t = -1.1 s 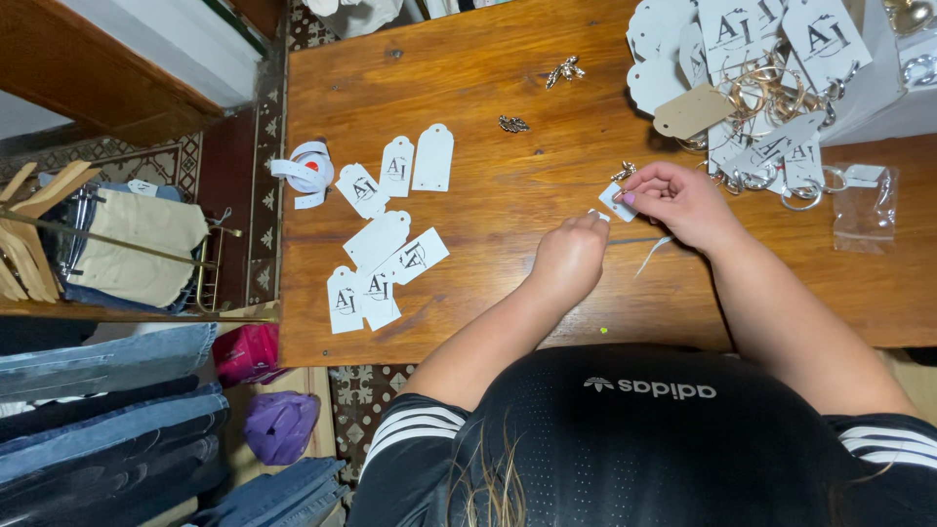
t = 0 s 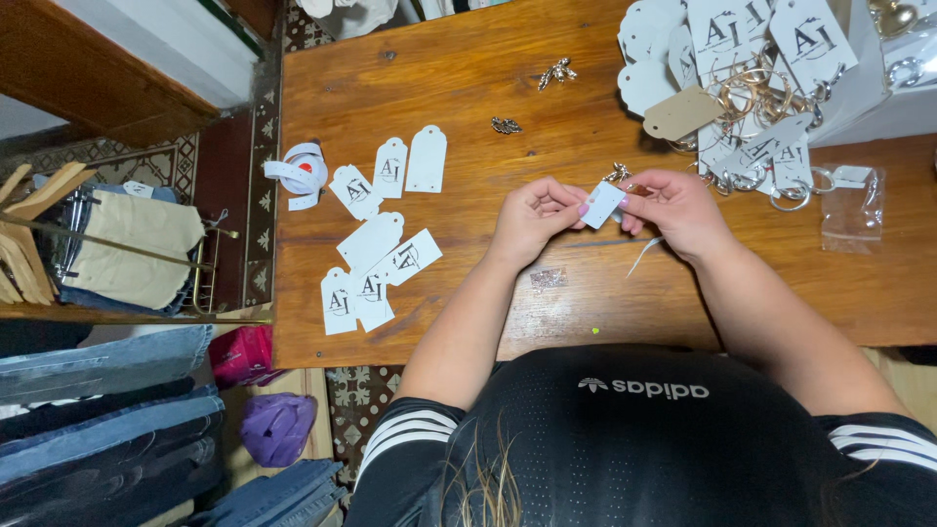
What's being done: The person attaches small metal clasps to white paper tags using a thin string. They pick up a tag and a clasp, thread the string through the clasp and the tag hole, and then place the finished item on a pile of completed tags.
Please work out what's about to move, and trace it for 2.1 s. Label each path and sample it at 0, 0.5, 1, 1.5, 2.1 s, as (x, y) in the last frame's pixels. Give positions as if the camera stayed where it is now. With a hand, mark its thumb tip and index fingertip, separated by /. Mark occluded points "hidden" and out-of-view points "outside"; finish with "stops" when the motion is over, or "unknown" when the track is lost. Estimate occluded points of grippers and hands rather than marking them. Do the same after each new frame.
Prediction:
left hand: (587, 210)/(581, 204) (580, 206)/(575, 201) (582, 207)/(577, 201) (585, 201)/(580, 195) (596, 205)/(600, 202)

